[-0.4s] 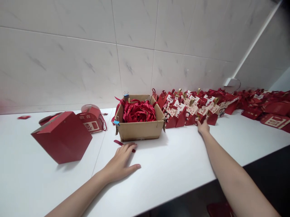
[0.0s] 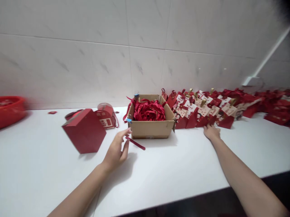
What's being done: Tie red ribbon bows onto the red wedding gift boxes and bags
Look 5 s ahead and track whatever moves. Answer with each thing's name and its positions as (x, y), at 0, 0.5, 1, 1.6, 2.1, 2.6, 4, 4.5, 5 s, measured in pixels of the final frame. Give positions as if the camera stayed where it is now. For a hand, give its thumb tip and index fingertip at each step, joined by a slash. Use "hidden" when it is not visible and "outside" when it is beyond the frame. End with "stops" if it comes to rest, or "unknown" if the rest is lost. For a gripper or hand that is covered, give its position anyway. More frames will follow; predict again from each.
plain red gift box: (85, 131) (85, 131) (85, 147) (152, 155) (152, 155) (152, 155) hidden (204, 134) (181, 129)
left hand: (127, 142)/(130, 130) (84, 135)/(52, 124) (77, 136)/(76, 132) (126, 135)/(136, 127) (134, 146)/(139, 140) (135, 153)/(138, 151) (136, 147)/(140, 143) (136, 155)/(139, 148) (136, 158)/(139, 150)
right hand: (202, 126)/(205, 124) (204, 128)/(206, 127) (217, 125)/(217, 120) (164, 123)/(158, 123) (170, 136)/(164, 142) (157, 119)/(150, 114) unknown

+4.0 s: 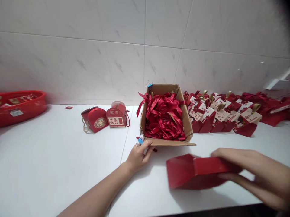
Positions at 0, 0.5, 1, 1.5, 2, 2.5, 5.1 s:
plain red gift box: hidden (225, 141) (224, 135) stops
bunch of red ribbons: (164, 117) (164, 117) (164, 117) (161, 115) (159, 111) (162, 96) hidden
left hand: (150, 147)/(155, 143) (151, 156)/(153, 148) (151, 158)/(154, 151) (151, 158)/(154, 150) (152, 158)/(154, 151) (151, 159)/(154, 150) (149, 156)/(154, 149)

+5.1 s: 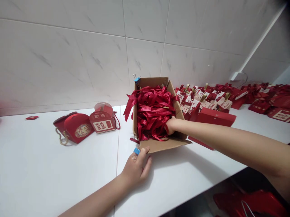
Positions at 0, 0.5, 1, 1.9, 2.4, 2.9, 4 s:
long red satin ribbon: hidden hidden hidden hidden (162, 101) (153, 181) (111, 139)
gold strap: hidden hidden hidden hidden (164, 107) (161, 169) (149, 155)
left hand: (148, 157)/(151, 149) (149, 156)/(151, 149) (149, 158)/(151, 147) (148, 158)/(150, 148) (145, 153)/(148, 138) (143, 144)/(153, 157) (152, 159)/(151, 148)

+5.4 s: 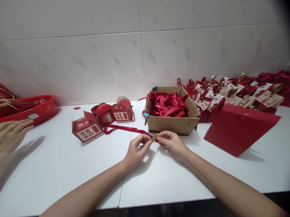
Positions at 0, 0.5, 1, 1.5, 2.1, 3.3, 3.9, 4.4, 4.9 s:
plain red gift box: (239, 129) (239, 129) (239, 129) (247, 137) (154, 136) (162, 148) (162, 149) (157, 147) (156, 147)
gold strap: (154, 138) (153, 139) (157, 148) (162, 158) (164, 160) (157, 152) (156, 153) (155, 149) (152, 151)
left hand: (151, 141)/(151, 142) (152, 140)/(152, 142) (218, 120)/(227, 102) (250, 128)/(239, 125) (148, 126)/(140, 109) (155, 146)/(155, 143) (155, 145)/(155, 141) (150, 135)/(149, 136) (151, 134)/(149, 137)

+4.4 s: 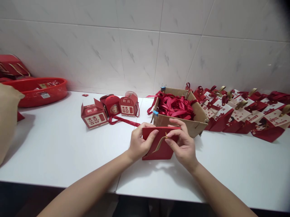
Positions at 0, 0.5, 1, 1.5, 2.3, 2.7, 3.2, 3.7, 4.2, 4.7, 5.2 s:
plain red gift box: (159, 143) (159, 144) (159, 146) (161, 148) (163, 148) (164, 148) (161, 142) (165, 148) (167, 142) (164, 148) (163, 144)
gold strap: (159, 145) (155, 146) (157, 142) (158, 146) (158, 148) (159, 151) (163, 148) (166, 144) (162, 133) (171, 126) (168, 136)
left hand: (156, 130)/(155, 131) (157, 130)/(154, 132) (157, 133)/(155, 137) (159, 140)/(158, 140) (159, 142)/(158, 141) (161, 146)/(160, 145) (160, 150)/(160, 148) (167, 151)/(152, 136) (150, 134)/(149, 136) (174, 118)/(179, 117) (166, 126)/(176, 131)
right hand: (166, 138)/(167, 138) (164, 137)/(165, 137) (164, 136)/(163, 135) (164, 141)/(164, 142) (169, 142)/(166, 144) (171, 144)/(165, 148) (171, 145)/(166, 149) (171, 143)/(174, 140) (175, 137)/(178, 136) (174, 149)/(175, 148) (175, 146)/(177, 144)

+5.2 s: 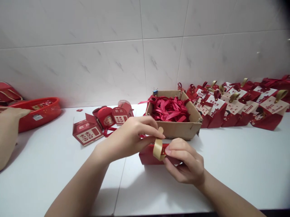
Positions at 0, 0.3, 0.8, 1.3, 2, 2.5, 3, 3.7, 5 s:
plain red gift box: (155, 155) (157, 154) (159, 156) (158, 156) (158, 156) (164, 153) (164, 153) (164, 155) outside
gold strap: (158, 146) (157, 139) (157, 143) (157, 146) (156, 150) (153, 149) (154, 147) (154, 145) outside
left hand: (156, 136)/(166, 139) (157, 130)/(165, 129) (162, 144)/(169, 143) (155, 146)/(169, 147) (156, 150)/(165, 152) (152, 149)/(160, 150) (155, 146)/(156, 144) (157, 145)/(157, 134) (186, 180)/(199, 166)
right hand: (168, 156)/(166, 155) (167, 154)/(167, 152) (167, 152)/(167, 150) (167, 152)/(167, 150) (167, 153)/(168, 153) (163, 150)/(163, 145) (166, 149)/(161, 142) (166, 147)/(160, 143) outside

